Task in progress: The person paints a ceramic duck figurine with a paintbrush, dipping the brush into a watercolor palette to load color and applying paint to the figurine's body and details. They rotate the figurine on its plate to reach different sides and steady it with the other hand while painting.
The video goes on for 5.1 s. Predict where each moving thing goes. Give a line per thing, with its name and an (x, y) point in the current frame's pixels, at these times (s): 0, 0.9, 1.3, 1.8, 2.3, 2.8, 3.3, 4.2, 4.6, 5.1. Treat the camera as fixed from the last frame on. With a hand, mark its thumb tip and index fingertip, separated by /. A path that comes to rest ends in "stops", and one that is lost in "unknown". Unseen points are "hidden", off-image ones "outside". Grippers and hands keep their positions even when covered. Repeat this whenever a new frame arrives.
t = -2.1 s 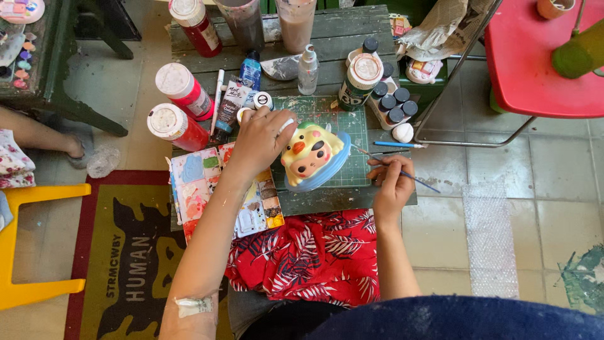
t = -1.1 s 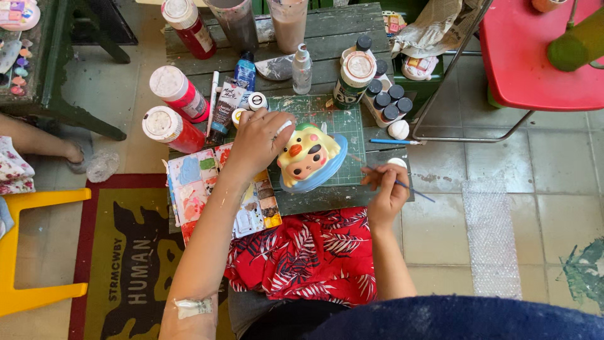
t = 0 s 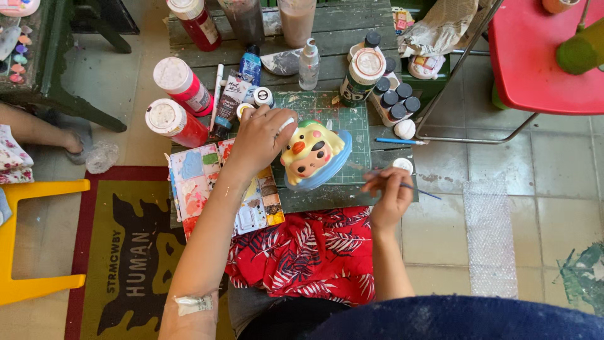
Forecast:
yellow ceramic duck figurine with blue base: (314, 155) (320, 145) (324, 139) (326, 136) (324, 135) (325, 135) (324, 135) (323, 137) (322, 141) (317, 154)
thin dark blue paintbrush: (396, 183) (367, 212) (361, 215) (348, 216) (350, 218) (352, 218) (371, 214) (379, 212) (374, 215) (395, 187)
left hand: (294, 125)/(293, 118) (299, 116)/(290, 110) (306, 107)/(294, 108) (309, 100)/(295, 104) (307, 99)/(294, 101) (307, 100)/(294, 102) (306, 100)/(293, 103) (304, 102)/(292, 103) (303, 106)/(291, 105) (293, 123)/(290, 119)
right hand: (395, 176)/(384, 177) (358, 201)/(351, 201) (352, 201)/(347, 202) (342, 204)/(341, 204) (342, 204)/(340, 203) (344, 202)/(340, 202) (359, 199)/(355, 198) (369, 197)/(366, 197) (365, 202)/(360, 199) (398, 181)/(390, 178)

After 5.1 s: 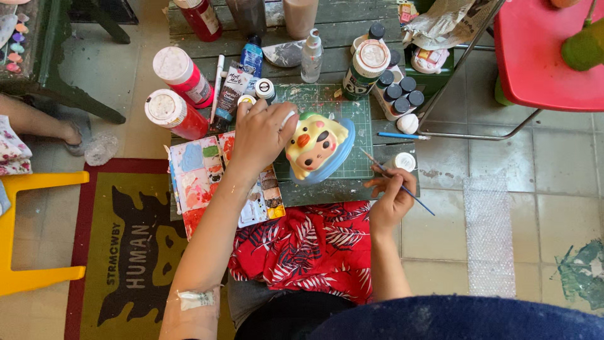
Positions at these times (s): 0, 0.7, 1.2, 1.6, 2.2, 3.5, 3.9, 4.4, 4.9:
yellow ceramic duck figurine with blue base: (319, 147) (312, 152) (316, 152) (319, 148) (333, 161) (315, 155) (308, 152) (303, 150) (308, 139)
thin dark blue paintbrush: (396, 181) (390, 191) (416, 201) (424, 212) (430, 220) (394, 206) (385, 198) (379, 203) (290, 202)
left hand: (296, 116)/(292, 112) (288, 127)/(287, 118) (292, 122)/(287, 125) (296, 114)/(283, 126) (321, 133)/(309, 137) (296, 124)/(291, 126) (285, 121)/(283, 124) (278, 121)/(278, 122) (283, 111)/(283, 110)
right hand: (400, 176)/(392, 172) (392, 182)/(381, 180) (423, 199)/(412, 194) (434, 211)/(422, 206) (437, 216)/(425, 212) (401, 203)/(391, 201) (392, 193)/(382, 194) (374, 194)/(366, 190) (285, 203)/(284, 199)

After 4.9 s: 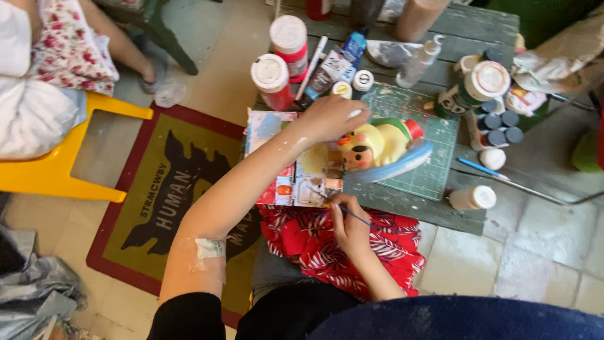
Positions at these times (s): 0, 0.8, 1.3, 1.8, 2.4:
yellow ceramic duck figurine with blue base: (381, 151) (384, 151) (378, 153) (369, 155) (370, 157)
thin dark blue paintbrush: (342, 206) (298, 151) (319, 189) (432, 217) (420, 228)
left hand: (368, 117)/(365, 115) (375, 119)/(369, 119) (366, 121)/(363, 118) (355, 125)/(347, 124) (355, 124)/(348, 125)
right hand: (336, 204)/(336, 200) (282, 148)/(288, 144) (308, 183)/(303, 174) (434, 218)/(431, 215) (417, 221)/(413, 217)

